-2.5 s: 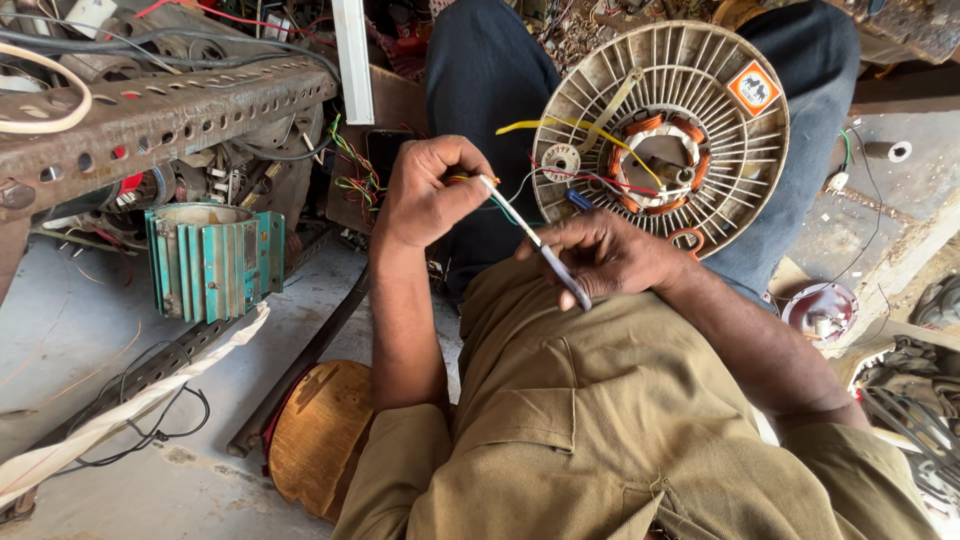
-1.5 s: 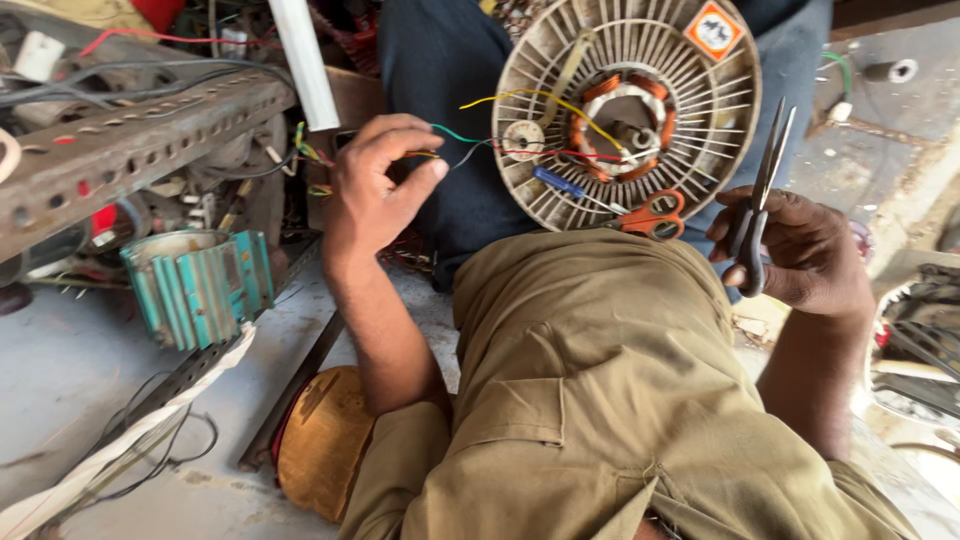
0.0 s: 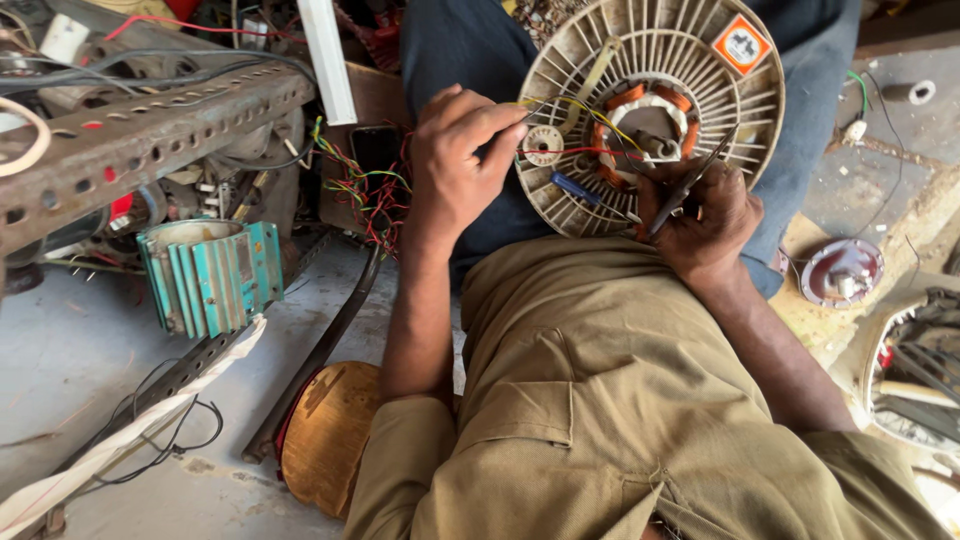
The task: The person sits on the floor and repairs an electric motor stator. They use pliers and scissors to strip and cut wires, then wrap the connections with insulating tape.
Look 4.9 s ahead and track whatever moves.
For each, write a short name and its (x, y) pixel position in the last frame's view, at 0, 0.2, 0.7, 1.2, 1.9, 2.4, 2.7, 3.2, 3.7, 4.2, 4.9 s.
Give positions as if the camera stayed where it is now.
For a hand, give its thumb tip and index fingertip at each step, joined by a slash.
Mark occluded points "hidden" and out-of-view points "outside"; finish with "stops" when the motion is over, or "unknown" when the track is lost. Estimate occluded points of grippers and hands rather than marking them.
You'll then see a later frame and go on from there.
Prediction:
grey-handled scissors: (684, 191) (688, 183) (701, 177) (657, 238) (563, 212) (565, 208) (556, 206) (564, 211) (709, 255) (715, 208) (722, 161)
tangled bundle of coloured wires: (369, 192) (369, 192) (369, 192) (369, 192) (369, 192) (369, 192) (369, 192) (369, 192) (369, 192) (369, 192) (331, 198)
green, red and yellow wire offcuts: hidden hidden (464, 123) (458, 141) hidden hidden hidden hidden (459, 160) (464, 157) (377, 146)
left hand: (519, 124)/(516, 112) (486, 109)/(488, 97) (470, 133)/(470, 121) (473, 133)/(471, 126) (527, 158)/(516, 154) (528, 156)/(516, 155) (516, 157)/(507, 157) (518, 160)/(512, 162) (458, 146)/(447, 138) (442, 160)/(440, 132) (376, 195)/(357, 161)
right hand: (643, 175)/(675, 173) (645, 176)/(675, 171) (653, 176)/(685, 168) (613, 273)/(646, 218) (540, 283)/(542, 192) (546, 282)/(557, 195) (542, 280)/(548, 190) (543, 279)/(545, 193) (661, 307)/(672, 223) (727, 206)/(810, 179) (698, 222)/(740, 194)

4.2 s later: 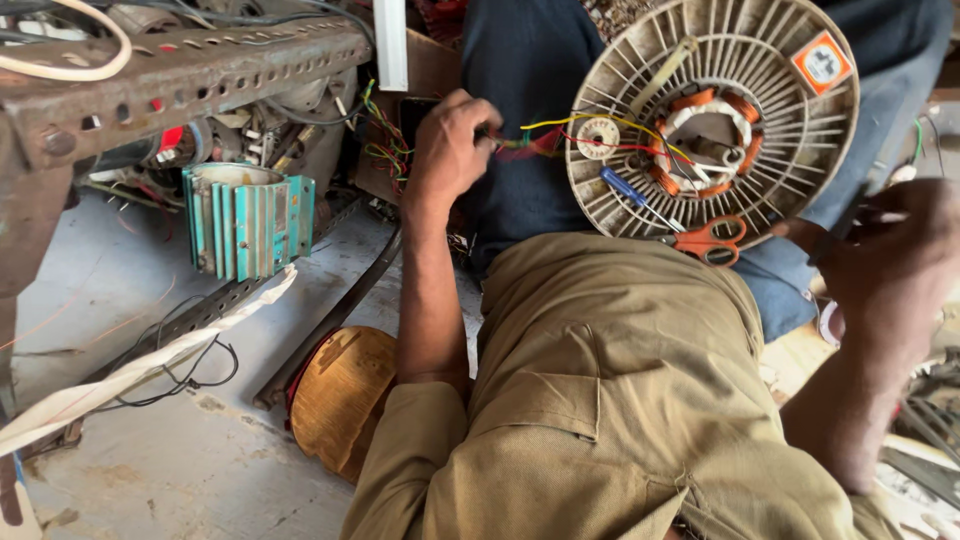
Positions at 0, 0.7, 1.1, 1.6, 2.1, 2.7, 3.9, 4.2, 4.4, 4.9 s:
grey-handled scissors: (767, 231) (780, 182) (790, 179) (762, 184) (771, 224) hidden hidden hidden hidden hidden
tangled bundle of coloured wires: (387, 147) (405, 151) (401, 150) (390, 198) (353, 270) outside outside outside outside outside
green, red and yellow wire offcuts: (518, 145) (431, 124) (435, 120) (451, 117) hidden hidden hidden hidden hidden hidden
left hand: (495, 145)/(499, 116) (421, 172)/(408, 136) (431, 173)/(426, 153) (392, 174)/(395, 172) (313, 321)/(324, 286) (859, 107)/(919, 49) (935, 280)/outside (877, 170)/(952, 85) (841, 176)/(909, 124) (854, 172)/(885, 121)
right hand: (777, 228)/(868, 212) (741, 243)/(789, 221) (758, 239)/(811, 238) (744, 240)/(778, 216) (770, 288)/(792, 218) (924, 169)/outside (924, 181)/(894, 142) (902, 202)/(923, 107) outside (715, 279)/(906, 119)

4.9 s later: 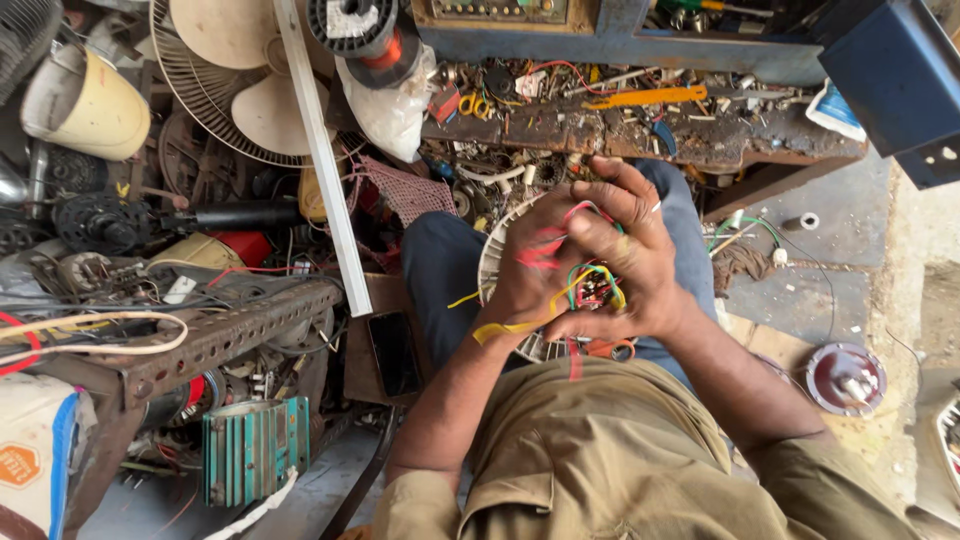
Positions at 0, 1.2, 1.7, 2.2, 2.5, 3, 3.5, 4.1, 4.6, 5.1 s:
left hand: (596, 253)/(598, 221) (413, 234)/(409, 213) (433, 242)/(431, 236) (438, 245)/(435, 238) (433, 237)/(428, 230) (434, 253)/(428, 243) (432, 253)/(427, 243) (582, 288)/(591, 275) (528, 275)/(518, 280) (515, 310)/(513, 300)

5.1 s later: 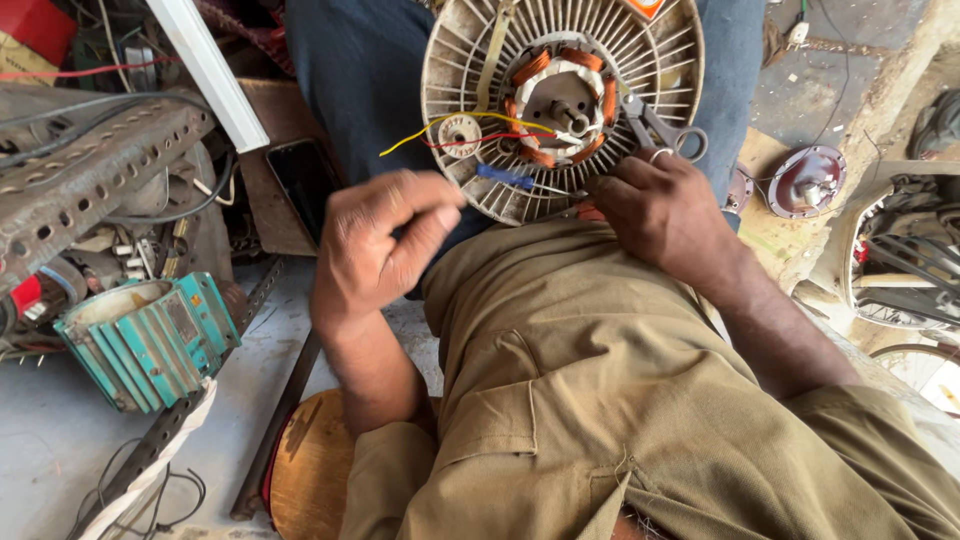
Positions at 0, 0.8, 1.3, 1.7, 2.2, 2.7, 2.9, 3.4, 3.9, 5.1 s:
small white insulating sleeve: hidden (652, 179) (674, 184) (692, 179) (687, 198) (700, 185) (719, 171) (708, 182) (710, 175) (681, 192)
left hand: (453, 207)/(449, 193) (609, 235)/(605, 210) (671, 198)/(678, 178) (662, 184)/(678, 163) (636, 211)/(650, 191) (687, 193)/(696, 171) (682, 190)/(685, 180) (677, 185)/(676, 178) (682, 190)/(683, 162) (668, 196)/(682, 170)
right hand: (591, 208)/(599, 193) (692, 158)/(681, 158) (691, 193)/(684, 166) (690, 201)/(693, 185) (687, 207)/(695, 195) (703, 192)/(696, 181) (734, 173)/(723, 158) (715, 187)/(713, 172) (709, 186)/(711, 170) (683, 202)/(684, 181)

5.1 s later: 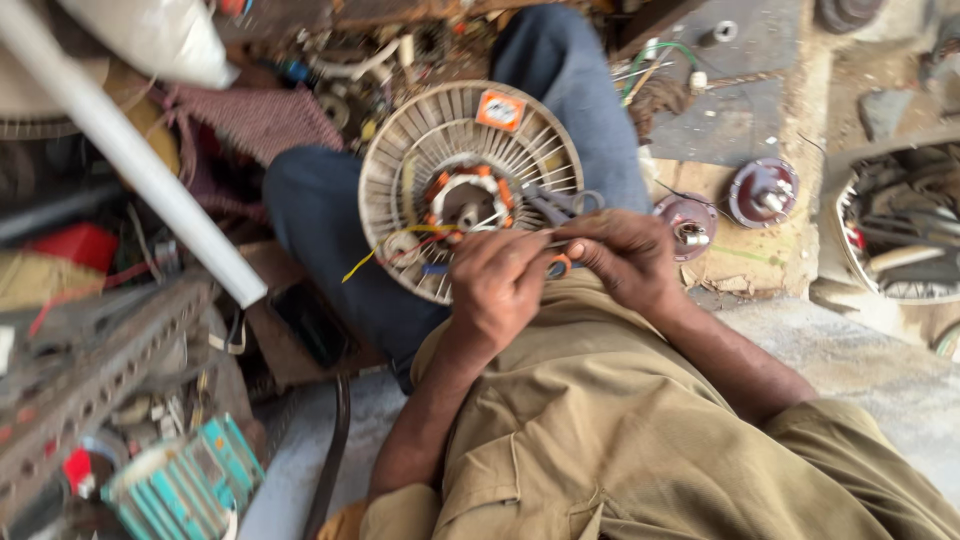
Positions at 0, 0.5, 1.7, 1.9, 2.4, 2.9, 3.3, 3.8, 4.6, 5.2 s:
small white insulating sleeve: (561, 243) hidden (463, 246) (462, 246) (464, 245) (466, 242) (469, 240) (469, 238) (475, 237) (477, 228)
left hand: (550, 251)/(545, 231) (558, 300)/(536, 260) (456, 249)/(447, 242) (452, 246)/(446, 242) (452, 247)/(448, 240) (457, 243)/(450, 237) (465, 239)/(453, 234) (466, 241)/(454, 230) (462, 239)/(450, 237) (469, 238)/(456, 221)
right hand: (570, 249)/(565, 231) (550, 321)/(547, 278) (484, 256)/(469, 231) (481, 251)/(471, 231) (481, 249)/(475, 235) (482, 252)/(476, 230) (485, 250)/(481, 228) (487, 249)/(487, 221) (478, 234)/(485, 206) (481, 241)/(480, 211)

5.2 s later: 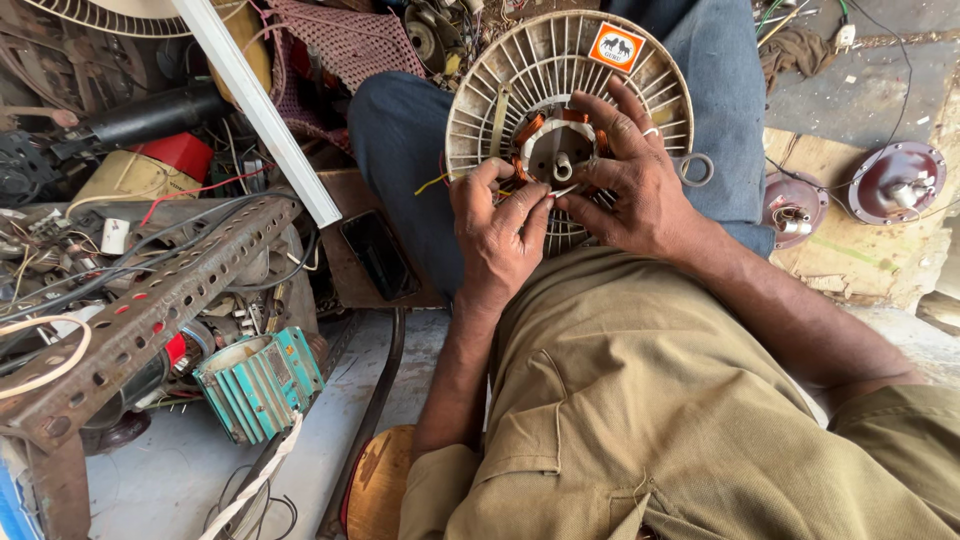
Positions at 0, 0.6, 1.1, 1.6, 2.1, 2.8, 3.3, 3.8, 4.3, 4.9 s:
left hand: (552, 201)/(543, 182) (545, 207)/(545, 187) (463, 208)/(454, 202) (480, 210)/(477, 197) (545, 210)/(542, 191) (551, 205)/(549, 187) (552, 195)/(542, 160) (575, 184)/(567, 157) (537, 196)/(530, 182) (576, 214)/(564, 184)
right hand: (564, 207)/(568, 174) (564, 211)/(560, 187) (568, 209)/(557, 187) (570, 208)/(556, 184) (564, 208)/(554, 180) (570, 216)/(563, 187) (576, 224)/(565, 204) (595, 220)/(582, 197) (589, 200)/(572, 180) (582, 201)/(581, 186)

